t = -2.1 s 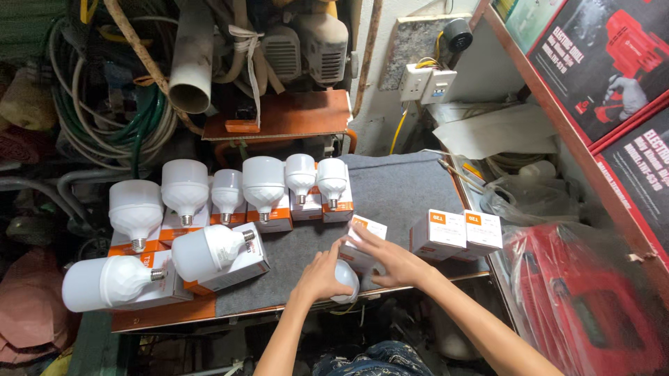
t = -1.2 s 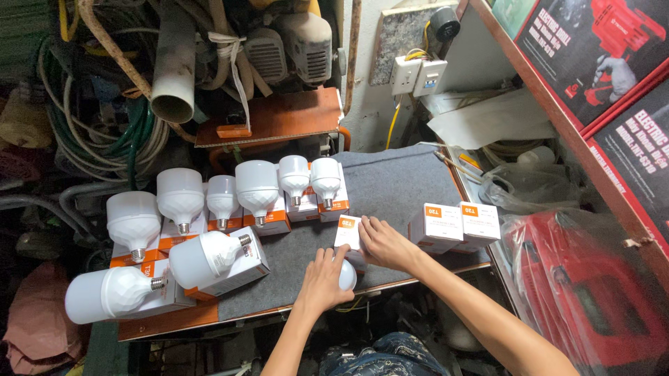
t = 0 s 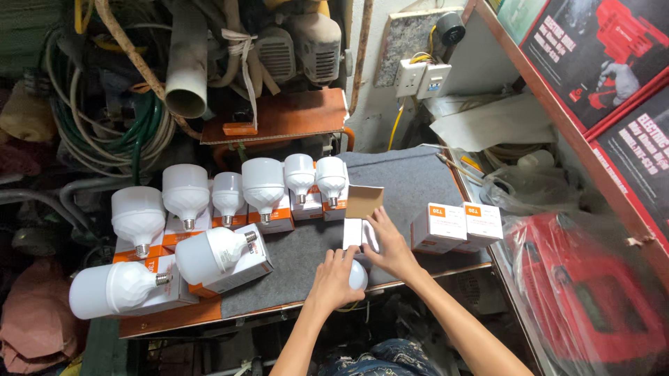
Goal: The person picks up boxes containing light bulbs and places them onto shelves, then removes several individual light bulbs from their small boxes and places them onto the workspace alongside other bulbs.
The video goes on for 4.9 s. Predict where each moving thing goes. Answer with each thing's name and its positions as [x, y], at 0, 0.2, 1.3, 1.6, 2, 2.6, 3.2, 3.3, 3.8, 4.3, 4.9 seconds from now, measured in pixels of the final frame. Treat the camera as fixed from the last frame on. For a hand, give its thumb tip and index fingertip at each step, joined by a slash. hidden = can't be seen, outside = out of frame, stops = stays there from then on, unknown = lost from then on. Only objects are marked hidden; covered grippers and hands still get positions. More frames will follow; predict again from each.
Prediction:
small white LED bulb: [356, 276] [356, 275] [347, 226] [344, 219] [345, 226] [356, 231] hidden hidden hidden hidden hidden
left hand: [358, 296]/[356, 250] [359, 294]/[355, 249] [358, 230]/[333, 207] [361, 229]/[344, 202] [358, 233]/[339, 208] [355, 242]/[354, 233] [352, 236]/[341, 200] [356, 236]/[332, 191] [354, 232]/[352, 219] [347, 246]/[351, 233] [358, 237]/[352, 243]
right hand: [364, 248]/[368, 215] [365, 251]/[369, 224] [374, 240]/[375, 224] [366, 240]/[368, 236] [366, 238]/[370, 240] [370, 238]/[374, 240] [371, 242]/[373, 232] [370, 243]/[371, 233] [371, 241]/[376, 229] [378, 241]/[372, 235] [377, 237]/[380, 224]

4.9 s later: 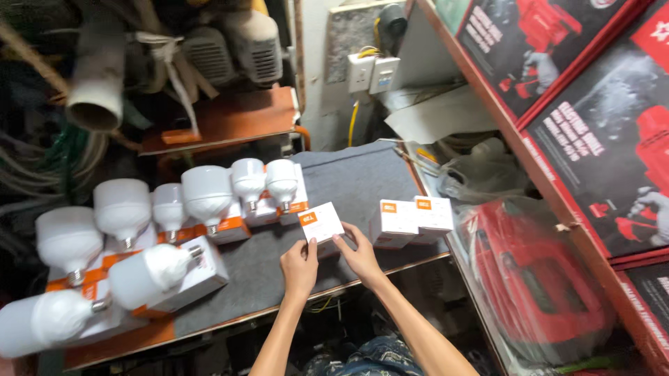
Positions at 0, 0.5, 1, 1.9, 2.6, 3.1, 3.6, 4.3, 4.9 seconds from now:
small white and orange T20 box: [322, 228] [387, 179] [399, 194] [400, 188] stops
large white LED bulb: [149, 275] [149, 275] [149, 275] [168, 278] [191, 299] [195, 316] [234, 294] [337, 276] [350, 274]
large white and orange 30W box: [194, 280] [194, 280] [194, 280] [194, 280] [186, 273] [190, 279] [278, 259] [356, 223] [358, 222]
left hand: [315, 241]/[311, 247] [377, 192]/[374, 185] [384, 206]/[380, 198] [176, 302]/[125, 257] [168, 334]/[147, 294] [171, 351]/[158, 309] [215, 327]/[209, 281] [337, 299]/[328, 241] [353, 296]/[347, 237]
right hand: [335, 238]/[338, 224] [400, 195]/[400, 184] [401, 208]/[413, 193] [231, 281]/[228, 256] [223, 268]/[228, 259] [207, 284]/[220, 258] [280, 267]/[288, 225] [347, 242]/[346, 213] [369, 239]/[368, 207]

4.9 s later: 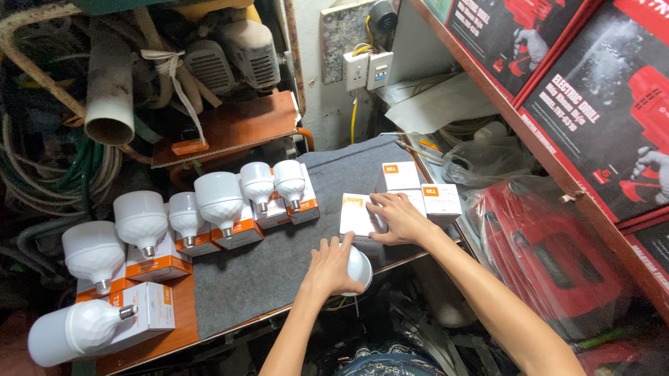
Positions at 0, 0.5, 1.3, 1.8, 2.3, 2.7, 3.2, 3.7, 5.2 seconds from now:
large white LED bulb: [356, 272] [356, 273] [360, 272] [350, 254] [357, 208] [344, 213] [352, 223] [352, 224] hidden
large white and orange 30W box: [361, 219] [361, 219] [366, 216] [362, 220] [359, 237] [352, 237] [353, 234] [350, 228] [355, 225]
left hand: [359, 292]/[350, 234] [361, 292]/[352, 234] [361, 296]/[354, 239] [352, 270]/[338, 223] [373, 226]/[357, 179] [357, 227]/[339, 189] [365, 238]/[350, 212] [360, 222]/[349, 202] [356, 239]/[353, 226]
right hand: [372, 236]/[370, 204] [375, 240]/[373, 202] [371, 221]/[377, 178] [383, 223]/[394, 190] [374, 221]/[372, 210] [370, 217]/[368, 218] [373, 218]/[373, 200] [363, 227]/[370, 200] [361, 242]/[372, 223]

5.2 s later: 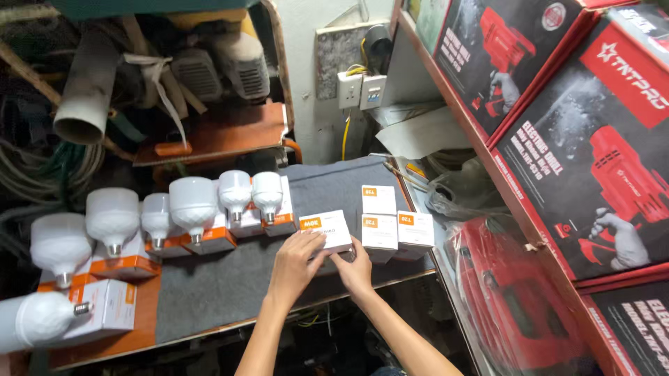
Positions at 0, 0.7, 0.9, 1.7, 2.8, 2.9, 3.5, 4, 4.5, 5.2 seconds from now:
large white and orange 30W box: [326, 236] [324, 232] [323, 230] [331, 191] [343, 168] stops
small white LED bulb: [267, 193] [267, 193] [267, 193] [267, 193] [265, 177] [268, 182] [276, 187] [272, 239] [261, 261] [259, 265]
left hand: [323, 251]/[321, 237] [318, 249]/[319, 234] [317, 253]/[319, 238] [321, 203]/[306, 189] [274, 174]/[266, 165] [276, 182]/[267, 168] [290, 205]/[281, 175] [292, 239]/[271, 194] [281, 275]/[262, 229] [273, 285]/[267, 237]
right hand: [333, 253]/[348, 234] [335, 251]/[342, 231] [342, 242]/[344, 232] [348, 211]/[351, 197] [307, 197]/[314, 180] [291, 217]/[292, 193] [285, 245]/[284, 216] [305, 272]/[300, 251] [285, 227]/[285, 210] [286, 244]/[287, 212]

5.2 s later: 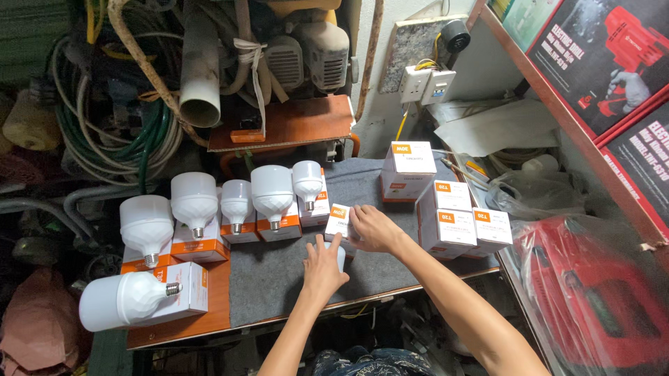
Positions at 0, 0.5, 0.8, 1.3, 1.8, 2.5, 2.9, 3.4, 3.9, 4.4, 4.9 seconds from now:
small white LED bulb: [338, 260] [337, 260] [333, 260] [330, 264] [327, 208] [331, 204] [342, 222] hidden hidden hidden hidden
left hand: [344, 280]/[338, 233] [342, 282]/[338, 235] [341, 280]/[337, 235] [336, 284]/[333, 239] [344, 228]/[328, 188] [345, 220]/[334, 195] [353, 235]/[345, 218] [340, 209]/[337, 194] [331, 227]/[323, 195] [339, 231]/[337, 214] [339, 233]/[338, 218]
right hand: [354, 240]/[355, 209] [354, 224]/[350, 206] [360, 197]/[365, 196] [340, 233]/[357, 197] [358, 225]/[358, 232] [360, 223]/[360, 230] [363, 223]/[361, 221] [345, 234]/[350, 210] [346, 239]/[353, 215] stops

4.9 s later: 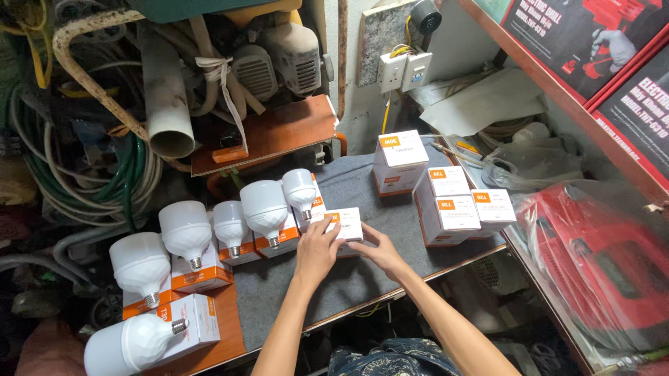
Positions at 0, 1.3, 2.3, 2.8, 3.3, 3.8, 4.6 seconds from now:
small white and orange 20W box: [345, 230] [408, 211] stops
small white LED bulb: [299, 189] [299, 189] [310, 194] [319, 213] [336, 226] [359, 264] [328, 264]
small white and orange T20 box: [308, 215] [308, 215] [308, 215] [308, 215] [308, 215] [331, 230] [340, 231]
left hand: [343, 241]/[339, 226] [376, 214]/[372, 209] [325, 187]/[309, 173] [330, 199]/[315, 185] [348, 223]/[325, 202] [363, 283]/[356, 254] [339, 275]/[328, 230]
right hand: [352, 246]/[358, 222] [393, 221]/[399, 212] [328, 242]/[321, 208] [331, 252]/[326, 221] [364, 186]/[357, 184] [342, 235]/[344, 209] [343, 261]/[353, 218]

